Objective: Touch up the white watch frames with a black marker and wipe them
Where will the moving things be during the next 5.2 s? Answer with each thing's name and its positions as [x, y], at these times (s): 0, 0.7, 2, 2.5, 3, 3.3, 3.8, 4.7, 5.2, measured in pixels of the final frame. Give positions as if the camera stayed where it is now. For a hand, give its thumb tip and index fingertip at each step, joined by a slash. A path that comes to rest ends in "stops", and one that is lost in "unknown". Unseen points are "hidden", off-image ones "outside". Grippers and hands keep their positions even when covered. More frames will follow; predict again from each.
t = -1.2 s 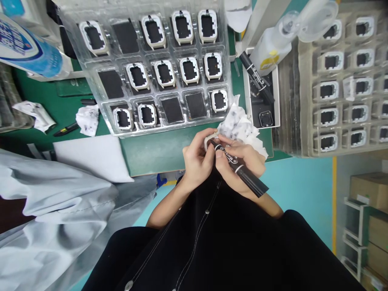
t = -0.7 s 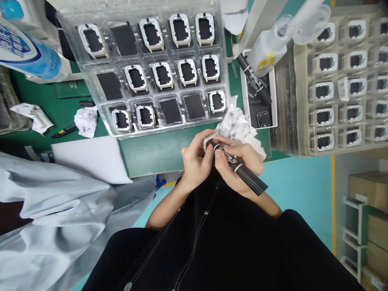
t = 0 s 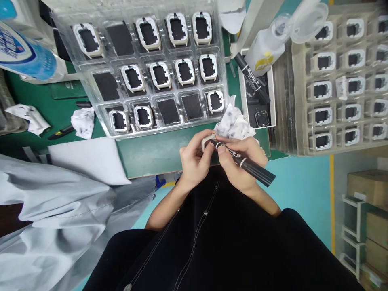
black marker: [245, 163] [235, 166] [238, 161] [246, 162] [242, 162] [240, 162] [242, 161] stops
right hand: [217, 148]/[225, 151] [213, 151]/[218, 152] [213, 146]/[215, 150] [219, 149]/[226, 152] [214, 148]/[221, 150] [213, 146]/[219, 150] [214, 146]/[220, 149] [216, 146]/[222, 149] [216, 147]/[223, 151]

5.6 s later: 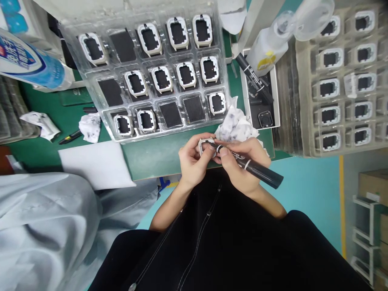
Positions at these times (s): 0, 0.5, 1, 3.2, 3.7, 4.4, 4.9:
black marker: [249, 165] [252, 171] [251, 170] [270, 162] [269, 166] [268, 165] [243, 174]
white watch frame: [207, 146] [208, 147] [208, 148] [168, 114] stops
white watch frame: [217, 103] [217, 103] [217, 103] [217, 103] [217, 104] [208, 144] [206, 149]
left hand: [216, 144]/[214, 137] [215, 148]/[214, 139] [216, 148]/[215, 138] [216, 110]/[208, 112] [207, 103]/[206, 112] [216, 149]/[209, 139] [213, 146]/[213, 137]
right hand: [218, 152]/[227, 154] [220, 155]/[229, 156] [219, 155]/[229, 156] [253, 146]/[260, 153] [254, 150]/[264, 152] [252, 150]/[258, 155] [220, 162]/[226, 160]

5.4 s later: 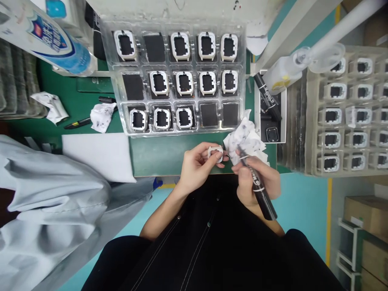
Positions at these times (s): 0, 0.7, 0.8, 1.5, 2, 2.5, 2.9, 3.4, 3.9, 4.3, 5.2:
black marker: [258, 186] [263, 157] [269, 162] [298, 164] [275, 163] [247, 167] [246, 165] [244, 166] [257, 168] [255, 165] [249, 166]
white watch frame: [215, 154] [218, 156] stops
ink-stained white wiping cloth: [244, 141] [243, 144] [245, 146] [253, 152] [246, 148] [240, 146] [239, 146] [239, 146] [241, 148] [239, 145] [239, 144]
left hand: [225, 153]/[221, 150] [225, 157]/[224, 153] [226, 158]/[224, 153] [225, 160]/[226, 155] [226, 159]/[225, 154] [225, 160]/[225, 156] [224, 160]/[226, 158] [224, 161]/[228, 159] [225, 161]/[226, 160] [227, 161]/[224, 158] [224, 160]/[226, 156]
right hand: [238, 166]/[245, 159] [256, 151]/[252, 143] [260, 154]/[257, 148] [284, 153]/[294, 161] [253, 153]/[263, 164] [233, 167]/[237, 172] [232, 166]/[238, 170] [230, 167]/[236, 172] [233, 160]/[243, 170] [235, 153]/[246, 168] [235, 163]/[239, 170]

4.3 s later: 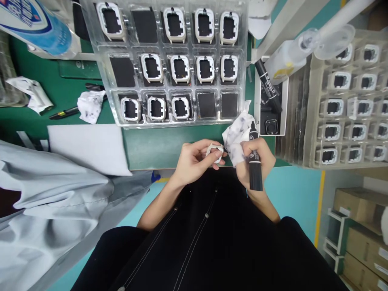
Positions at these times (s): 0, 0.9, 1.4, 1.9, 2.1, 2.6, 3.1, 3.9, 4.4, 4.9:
black marker: [255, 157] [248, 159] [252, 159] [265, 158] [273, 162] [288, 163] [280, 159] [241, 163] [266, 162] [265, 161]
ink-stained white wiping cloth: [238, 137] [238, 136] [239, 136] [241, 143] [244, 145] [249, 145] [243, 142] [238, 140] [241, 142] [242, 141]
left hand: [225, 153]/[223, 150] [222, 152]/[224, 149] [222, 152]/[224, 147] [222, 151]/[223, 145] [222, 151]/[222, 145] [222, 151]/[222, 145] [222, 151]/[223, 144] [217, 152]/[227, 147] [218, 154]/[225, 147] [220, 153]/[220, 147]
right hand: [234, 145]/[245, 161] [234, 155]/[238, 163] [237, 152]/[241, 161] [242, 147]/[247, 155] [252, 151]/[255, 151] [266, 149]/[274, 148] [258, 149]/[262, 147] [218, 155]/[231, 164] [240, 150]/[250, 160] [249, 150]/[253, 155]

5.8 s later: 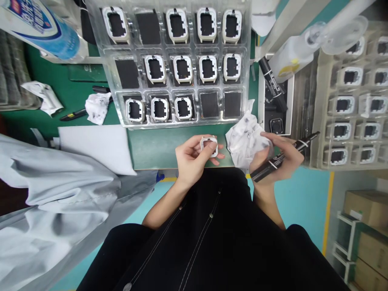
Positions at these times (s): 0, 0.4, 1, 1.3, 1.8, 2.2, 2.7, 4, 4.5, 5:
black marker: [284, 158] [293, 154] [249, 188] [249, 179] [246, 174] [246, 174] [245, 173] [246, 169] [244, 170] [244, 172]
right hand: [259, 148]/[273, 141] [263, 142]/[281, 135] [222, 181]/[220, 164] [222, 163]/[231, 160] [221, 155]/[225, 159] [221, 155]/[225, 157] [221, 155]/[225, 156] [220, 151]/[222, 155] stops

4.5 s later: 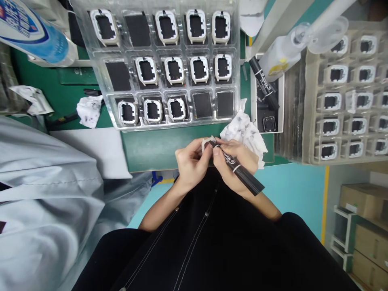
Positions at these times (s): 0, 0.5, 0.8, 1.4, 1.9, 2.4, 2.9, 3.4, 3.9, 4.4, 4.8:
black marker: [238, 168] [238, 169] [236, 169] [237, 167] [244, 172] [244, 175] [241, 180] [240, 175] [247, 183] [248, 188] [246, 183]
right hand: [214, 150]/[214, 152] [214, 152]/[213, 154] [211, 151]/[213, 154] [213, 149]/[215, 155] [216, 153]/[220, 155] [216, 156]/[219, 155] [212, 160]/[217, 157] [212, 160]/[218, 155] [214, 165]/[223, 162] [214, 170]/[223, 167] [214, 165]/[221, 162]

